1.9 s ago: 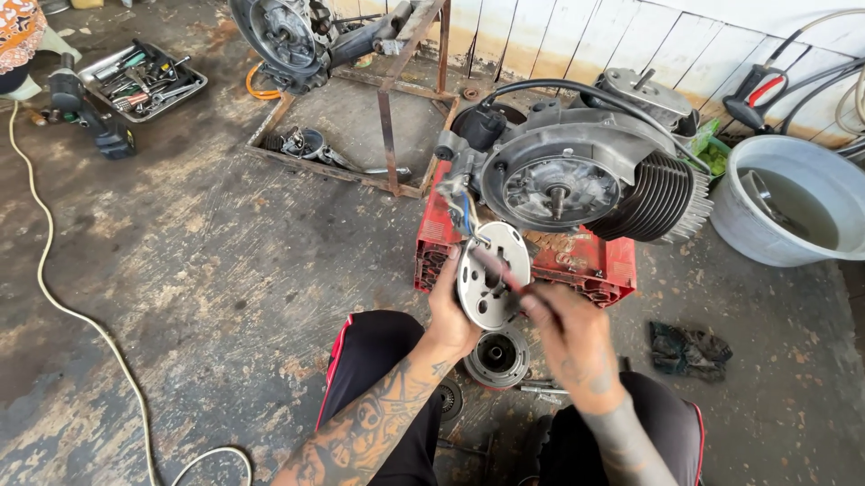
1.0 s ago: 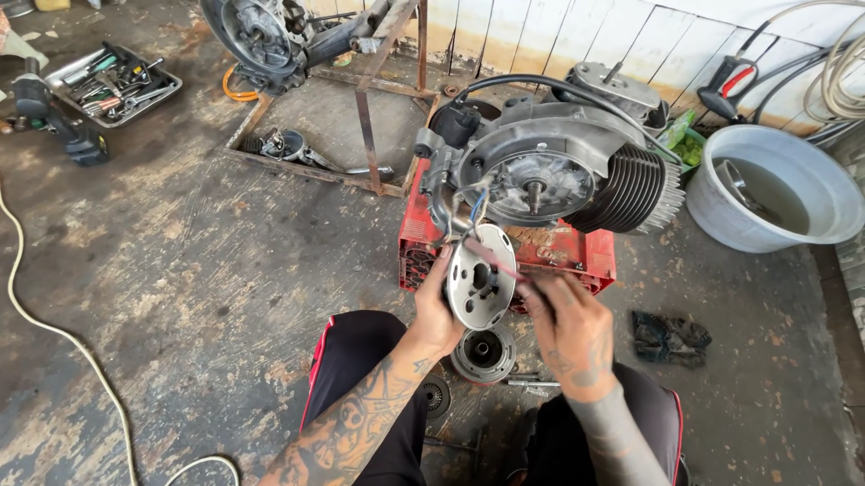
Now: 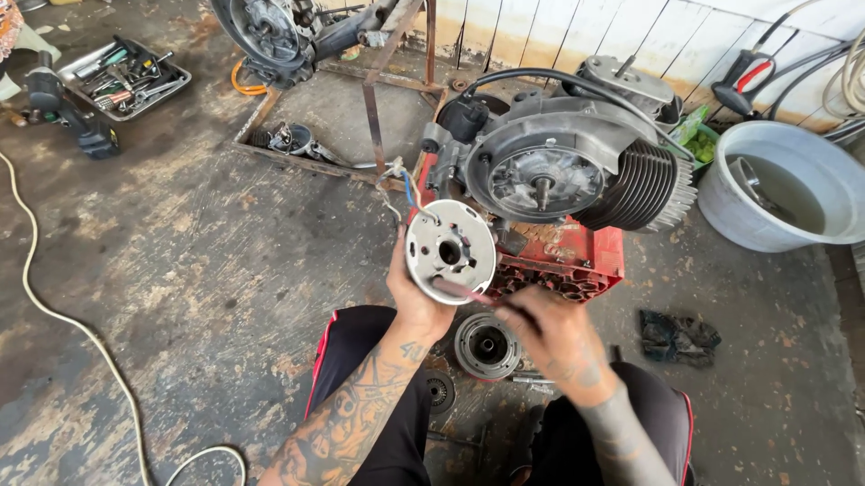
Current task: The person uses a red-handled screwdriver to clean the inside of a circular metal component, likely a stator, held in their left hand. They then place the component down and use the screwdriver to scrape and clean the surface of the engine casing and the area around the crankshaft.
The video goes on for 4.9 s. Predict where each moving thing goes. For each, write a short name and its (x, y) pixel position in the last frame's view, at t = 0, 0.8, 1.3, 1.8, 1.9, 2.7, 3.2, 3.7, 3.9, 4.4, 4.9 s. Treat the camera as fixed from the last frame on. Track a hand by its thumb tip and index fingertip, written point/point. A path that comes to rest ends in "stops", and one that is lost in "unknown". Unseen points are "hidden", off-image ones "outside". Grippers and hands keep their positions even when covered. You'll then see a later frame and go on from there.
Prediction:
round silver stator plate with wires: (450, 252) (429, 247) (436, 253) (448, 257) stops
red toothbrush: (489, 302) (517, 284) (520, 299) (489, 321) (509, 304) (518, 298) (509, 306) (530, 281) (524, 290) (492, 317) (544, 276)
left hand: (399, 236)/(440, 215) (381, 237)/(420, 214) (386, 234)/(427, 214) (395, 234)/(437, 219) (391, 235)/(435, 220) (390, 232)/(429, 221) (392, 228)/(432, 216) (397, 229)/(437, 217) stops
right hand: (502, 315)/(507, 310) (528, 310)/(532, 304) (528, 309)/(531, 304) (516, 327)/(526, 314) (529, 315)/(539, 306) (521, 315)/(536, 311) (521, 314)/(535, 309) (534, 301)/(547, 303) (530, 305)/(544, 303) (515, 321)/(530, 319) (544, 296)/(561, 295)

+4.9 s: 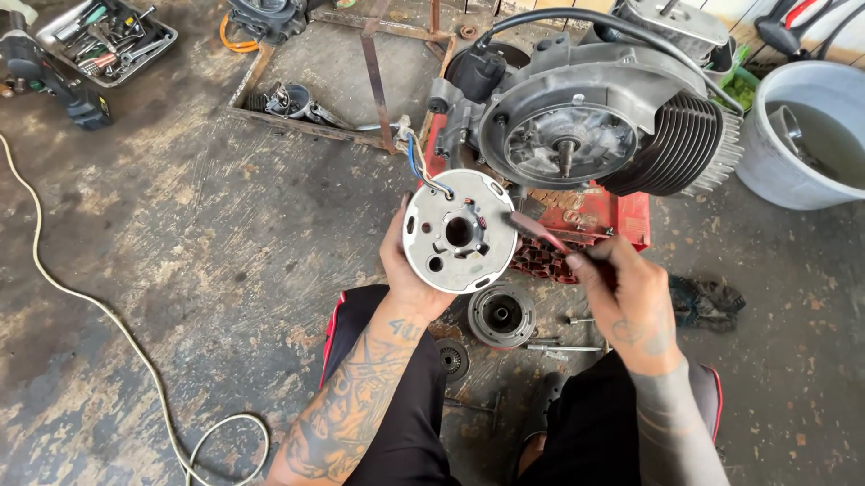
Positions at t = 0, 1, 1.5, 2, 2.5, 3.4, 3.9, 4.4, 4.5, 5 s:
round silver stator plate with wires: (459, 231) (478, 247) (483, 249) (497, 263) (516, 310) (507, 267) (511, 271) (502, 253) (495, 247) (453, 228)
red toothbrush: (562, 248) (561, 250) (566, 246) (572, 245) (584, 277) (591, 253) (530, 271) (533, 277) (529, 277) (502, 292)
left hand: (405, 203)/(444, 191) (425, 214)/(465, 207) (433, 218)/(470, 213) (453, 226)/(494, 226) (508, 262)/(530, 284) (481, 222)/(512, 227) (484, 225)/(521, 244) (464, 211)/(504, 212) (451, 206)/(498, 204) (395, 209)/(442, 185)
right hand: (563, 270)/(581, 268) (566, 265)/(581, 269) (572, 261)/(585, 268) (577, 262)/(590, 267) (595, 280)/(604, 272) (600, 263)/(609, 258) (546, 272)/(554, 273) (532, 284)/(544, 289) (533, 282)/(545, 288) (521, 297)/(531, 301)

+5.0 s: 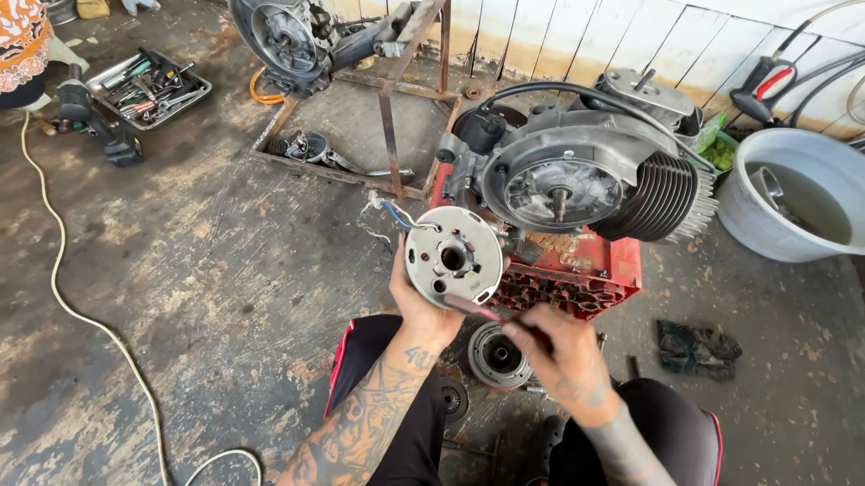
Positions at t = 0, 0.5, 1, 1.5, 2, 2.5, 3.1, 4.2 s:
round silver stator plate with wires: (454, 258) (445, 255) (455, 262) (464, 266) (457, 265) (459, 265) (477, 280) (503, 303)
red toothbrush: (499, 320) (535, 293) (531, 296) (495, 327) (514, 327) (547, 293) (568, 284) (539, 310)
left hand: (401, 239)/(445, 218) (396, 238)/(434, 221) (401, 241)/(444, 225) (409, 246)/(450, 227) (413, 247)/(454, 231) (411, 244)/(455, 228) (427, 250)/(471, 240) (461, 265)/(517, 276)
right hand: (516, 325)/(527, 329) (541, 315)/(550, 314) (542, 313)/(551, 313) (518, 334)/(524, 329) (520, 335)/(531, 331) (553, 315)/(563, 314) (571, 304)/(579, 304) (544, 329)/(553, 316)

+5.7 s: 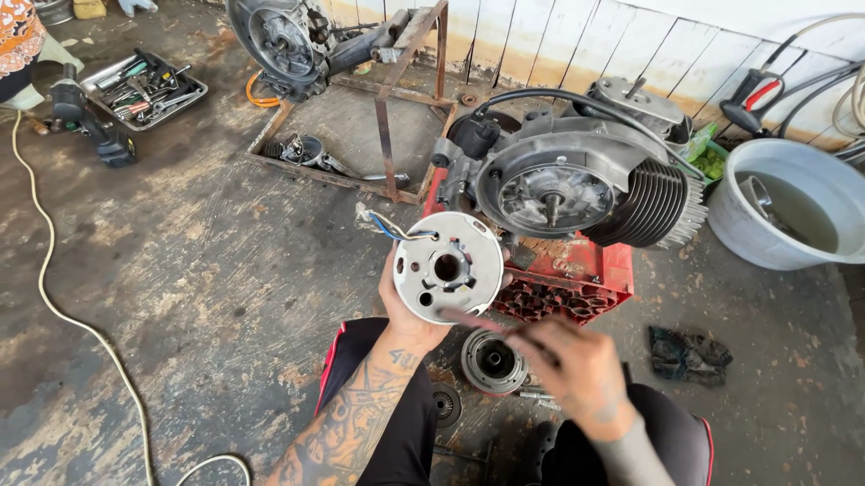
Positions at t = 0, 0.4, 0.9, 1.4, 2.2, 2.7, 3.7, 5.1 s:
round silver stator plate with wires: (447, 267) (458, 277) (471, 287) (471, 292) (470, 288) (473, 288) (456, 276) (472, 288)
red toothbrush: (500, 329) (479, 357) (473, 360) (467, 366) (474, 357) (478, 354) (518, 316) (545, 288)
left hand: (414, 250)/(467, 238) (407, 257)/(455, 245) (422, 268)/(462, 259) (424, 273)/(465, 265) (451, 296)/(445, 262) (456, 300)/(448, 266) (413, 263)/(452, 256) (423, 264)/(468, 261)
right hand: (520, 340)/(529, 337) (493, 366)/(490, 309) (491, 370)/(484, 314) (486, 375)/(479, 325) (491, 364)/(490, 313) (495, 366)/(492, 315) (536, 327)/(546, 320) (546, 308)/(562, 306)

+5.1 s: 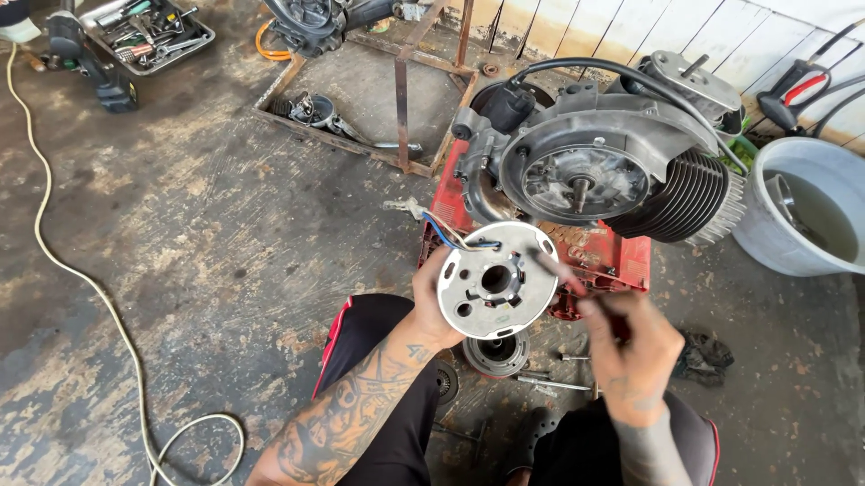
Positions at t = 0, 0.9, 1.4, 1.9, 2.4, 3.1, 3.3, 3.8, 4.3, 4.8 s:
round silver stator plate with wires: (497, 279) (501, 284) (508, 283) (517, 294) (495, 266) (493, 266) (499, 267) (503, 270) (490, 259) (482, 258)
red toothbrush: (578, 288) (567, 302) (584, 286) (537, 315) (525, 326) (553, 311) (580, 286) (589, 282) (562, 303) (545, 323)
left hand: (448, 249)/(495, 251) (456, 247)/(511, 249) (462, 249)/(512, 252) (478, 252)/(535, 283) (449, 232)/(500, 228) (452, 225)/(511, 218) (453, 225)/(509, 220) (451, 227)/(502, 223) (449, 224)/(493, 221) (445, 228)/(487, 224)
right hand: (578, 308)/(595, 308) (578, 315)/(589, 313) (582, 310)/(592, 310) (550, 329)/(564, 324) (539, 340)/(551, 341) (573, 326)/(586, 326) (589, 313)/(604, 312) (586, 315)/(606, 314) (577, 330)/(579, 319) (571, 344)/(568, 332)

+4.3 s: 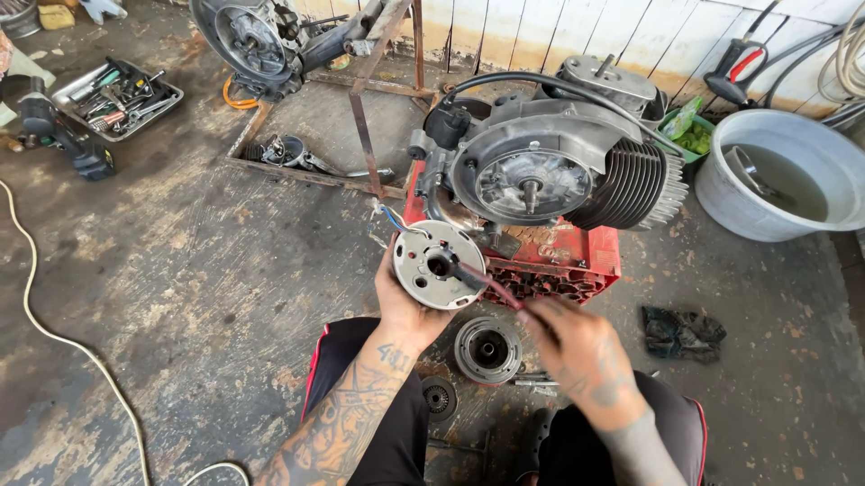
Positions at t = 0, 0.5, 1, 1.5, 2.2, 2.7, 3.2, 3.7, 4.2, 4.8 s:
round silver stator plate with wires: (439, 265) (434, 265) (426, 280) (431, 317) (401, 347) (429, 349) (445, 337) (424, 331) (413, 321) (417, 324)
red toothbrush: (507, 296) (492, 318) (626, 304) (678, 325) (671, 311) (646, 301) (627, 300) (607, 300) (614, 308) (641, 344)
left hand: (394, 238)/(437, 228) (393, 242)/(435, 232) (399, 262)/(429, 256) (419, 288)/(432, 294) (397, 319)/(408, 326) (429, 322)/(431, 332) (454, 312)/(451, 325) (442, 312)/(410, 313) (433, 319)/(406, 304) (435, 327)/(413, 312)
right hand: (524, 320)/(525, 309) (518, 334)/(515, 323) (649, 325)/(645, 315) (699, 347)/(693, 320) (684, 331)/(679, 294) (656, 318)/(651, 283) (638, 318)/(632, 282) (617, 317)/(617, 284) (621, 328)/(630, 293) (643, 368)/(661, 326)

